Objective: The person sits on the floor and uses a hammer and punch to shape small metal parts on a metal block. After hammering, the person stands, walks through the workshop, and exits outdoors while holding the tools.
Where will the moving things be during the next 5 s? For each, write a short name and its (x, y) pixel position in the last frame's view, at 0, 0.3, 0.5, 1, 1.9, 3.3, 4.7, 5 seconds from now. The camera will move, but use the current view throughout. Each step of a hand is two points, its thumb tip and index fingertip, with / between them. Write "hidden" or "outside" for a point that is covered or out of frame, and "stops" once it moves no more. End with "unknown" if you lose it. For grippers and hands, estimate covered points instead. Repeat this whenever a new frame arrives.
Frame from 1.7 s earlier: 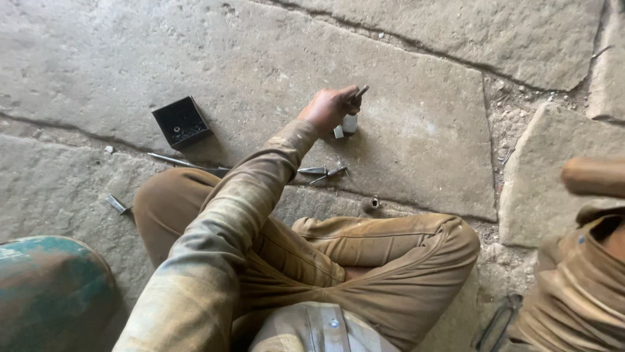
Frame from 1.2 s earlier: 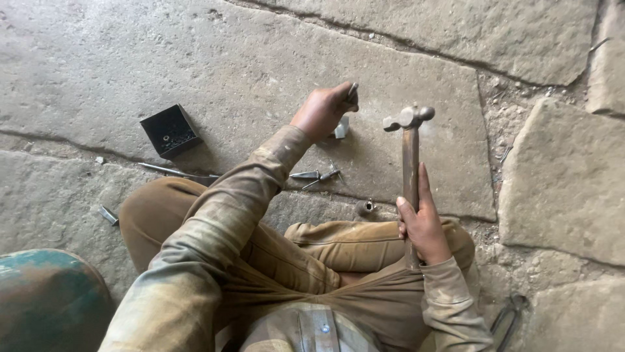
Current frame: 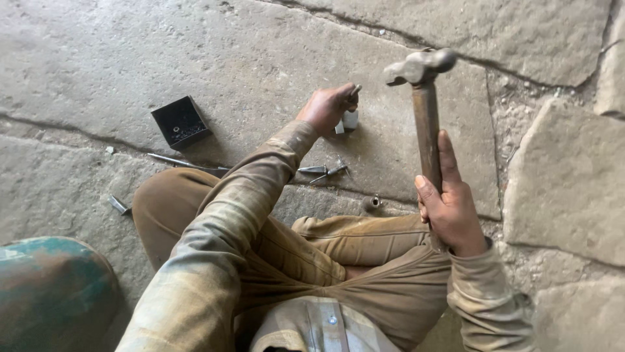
ball-peen hammer: (428, 137) (414, 161) (381, 153) (386, 187) (386, 163) (415, 129) hidden (501, 84)
long thin metal punch: (352, 96) (362, 96) (359, 94) (366, 97) (344, 72) (354, 94) (362, 87) (358, 85)
flat metal strip: (339, 126) (339, 126) (339, 126) (339, 126) (338, 108) hidden hidden (339, 121)
left hand: (348, 100)/(353, 98) (365, 100)/(364, 99) (362, 102)/(362, 101) (367, 102)/(364, 98) (355, 68)/(350, 64) (357, 94)/(360, 92) (363, 95)/(364, 95) (359, 99)/(362, 97)
right hand: (419, 185)/(445, 139) (401, 194)/(428, 158) (374, 182)/(395, 149) (377, 160)/(384, 146) (335, 124)/(332, 130) (427, 155)/(451, 102) (500, 166)/(587, 87) (471, 165)/(509, 90)

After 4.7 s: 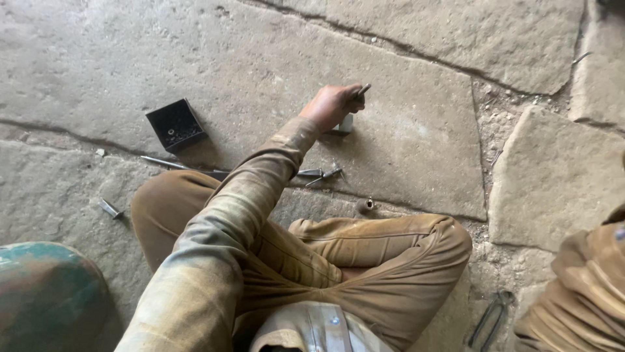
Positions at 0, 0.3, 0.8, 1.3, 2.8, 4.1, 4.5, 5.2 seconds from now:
ball-peen hammer: hidden (490, 92) (477, 99) (433, 149) (384, 164) (383, 157) (385, 183) (443, 180)
long thin metal punch: (358, 95) (355, 93) (355, 96) (356, 95) (378, 94) (357, 86) (371, 97) (358, 95)
left hand: (359, 102)/(360, 102) (355, 105)/(359, 104) (356, 112)/(356, 108) (357, 107)/(361, 102) (385, 100)/(380, 98) (366, 100)/(358, 93) (374, 107)/(367, 101) (364, 104)/(356, 99)
right hand: (492, 166)/(568, 95) (464, 166)/(497, 98) (458, 159)/(502, 92) (422, 190)/(446, 143) (351, 135)/(358, 133) (364, 165)/(376, 154) (375, 187)/(374, 190) (421, 211)/(442, 168)

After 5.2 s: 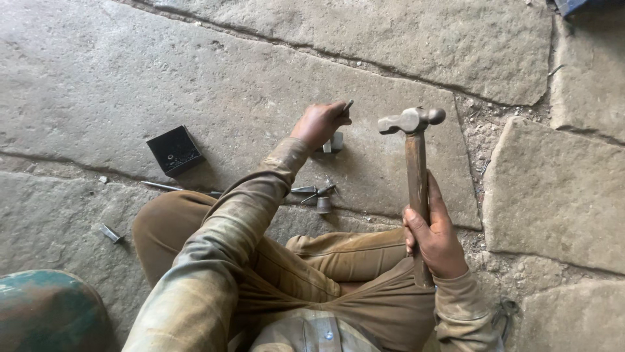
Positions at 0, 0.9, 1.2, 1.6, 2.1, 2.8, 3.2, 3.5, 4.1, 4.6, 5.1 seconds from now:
ball-peen hammer: (417, 181) (432, 109) (401, 160) (374, 223) (363, 197) (363, 197) (363, 197) (363, 197) (363, 197) (359, 229) (466, 143)
long thin metal punch: (344, 110) (340, 111) (341, 110) (352, 117) (286, 71) (322, 126) (306, 83) (320, 95) (324, 96) (342, 116) (332, 119)
flat metal strip: (327, 145) (327, 145) (327, 145) (327, 145) (341, 137) (350, 138) (322, 131) (321, 129) (320, 130) hidden hidden
left hand: (350, 119)/(343, 114) (348, 120)/(344, 113) (349, 120)/(345, 114) (364, 118)/(356, 116) (295, 89)/(289, 91) (324, 138)/(318, 125) (309, 74)/(306, 70) (324, 88)/(321, 83) (330, 97)/(325, 93) (343, 122)/(336, 116) (338, 124)/(339, 119)
right hand: (408, 215)/(426, 174) (424, 164)/(449, 109) (400, 192)/(413, 146) (374, 219)/(374, 208) (335, 158)/(332, 161) (346, 158)/(344, 157) (319, 150)/(317, 152) (319, 149)/(317, 152) (320, 148)/(317, 151) (344, 180)/(362, 166) (430, 188)/(451, 158)

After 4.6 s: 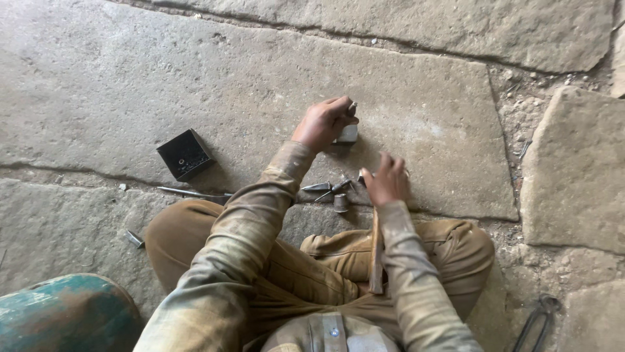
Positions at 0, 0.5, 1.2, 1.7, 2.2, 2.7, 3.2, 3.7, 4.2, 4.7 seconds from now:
ball-peen hammer: (377, 225) (495, 147) (398, 157) (385, 194) (353, 164) (441, 172) (449, 175) (439, 168) (402, 176) (516, 190)
long thin metal punch: (350, 111) (340, 112) (343, 108) (338, 97) (346, 85) (338, 153) stops
flat metal strip: hidden hidden hidden (334, 138) (327, 134) (320, 131) (328, 130) (334, 130) stops
short tapered steel punch: (317, 188) (317, 188) (317, 188) (317, 188) (317, 188) (317, 188) (317, 188) (326, 150) (323, 110) (328, 117)
left hand: (354, 116)/(345, 109) (347, 119)/(348, 112) (349, 112)/(349, 103) (354, 103)/(338, 98) (352, 86)/(350, 81) (343, 143)/(343, 139) (309, 122)/(299, 116) (321, 156)/(322, 154) (328, 116)/(327, 105) (330, 121)/(331, 112)
right hand: (360, 174)/(379, 157) (450, 197)/(476, 163) (394, 182)/(411, 130) (376, 206)/(395, 168) (346, 172)/(361, 138) (410, 169)/(417, 168) (411, 170)/(418, 170) (402, 171)/(407, 169) (384, 204)/(390, 184) (482, 174)/(563, 116)

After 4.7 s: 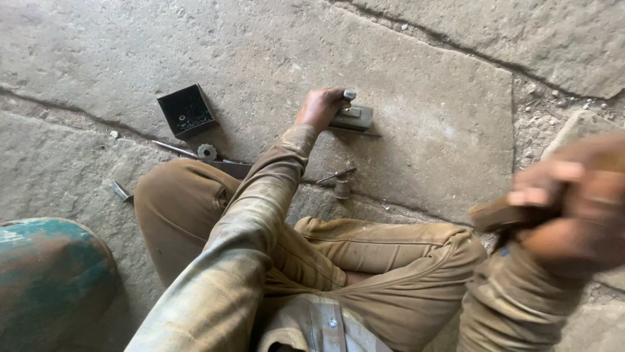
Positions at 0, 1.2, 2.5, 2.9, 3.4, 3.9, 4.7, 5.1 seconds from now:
ball-peen hammer: (547, 200) (414, 175) (407, 158) (389, 136) (400, 172) (400, 125) (389, 140) (372, 136)
short tapered steel punch: (347, 97) (357, 96) (347, 94) (346, 95) (354, 92) (354, 97) (324, 130) (307, 147)
left hand: (348, 102)/(350, 92) (356, 102)/(355, 93) (347, 103)/(346, 87) (348, 104)/(348, 88) (357, 99)/(351, 84) (355, 108)/(351, 98) (331, 102)/(326, 100) (334, 106)/(326, 103)
right hand: (514, 178)/(619, 131) (401, 205)/(430, 168) (397, 196)/(424, 158) (383, 167)/(407, 129) (384, 199)/(410, 168) (386, 165)/(417, 131) (384, 180)/(411, 144) (377, 169)/(396, 137)

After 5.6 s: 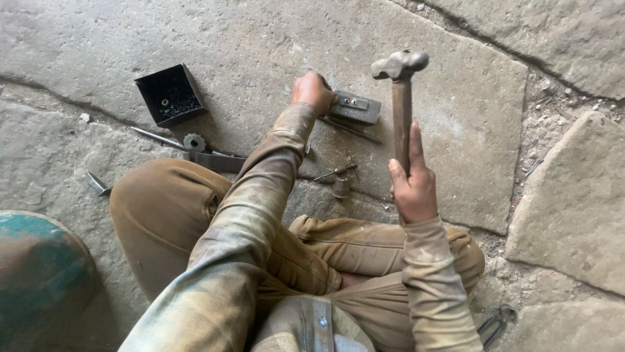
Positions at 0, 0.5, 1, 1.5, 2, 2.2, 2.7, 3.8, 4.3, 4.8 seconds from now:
ball-peen hammer: (401, 122) (384, 132) (425, 194) (414, 188) (414, 188) (414, 188) (414, 188) (414, 188) (414, 188) (415, 203)
long thin metal punch: (349, 129) (349, 129) (349, 129) (349, 129) (349, 129) (349, 129) (349, 129) (351, 59) (389, 82) (389, 87)
flat metal strip: (351, 102) (353, 104) (358, 105) (360, 164) (376, 163) (385, 172) (454, 182) (370, 110) (371, 122) (365, 130)
thick round metal washer: (194, 143) (194, 143) (194, 143) (194, 143) (193, 130) (241, 112) (361, 111) hidden hidden hidden
left hand: (336, 97)/(329, 93) (338, 100)/(331, 96) (346, 98)/(344, 95) (264, 125)/(273, 115) (188, 150)/(197, 135) (255, 116)/(244, 111) (344, 132)/(355, 118) (366, 49)/(360, 43) (399, 88)/(397, 76) (398, 102)/(396, 98)
right hand: (394, 166)/(421, 131) (376, 169)/(396, 137) (421, 199)/(427, 178) (370, 187)/(356, 188) (377, 193)/(362, 184) (383, 197)/(367, 188) (429, 199)/(417, 190) (361, 128)/(349, 129) (363, 133)/(352, 134) (403, 199)/(418, 175)

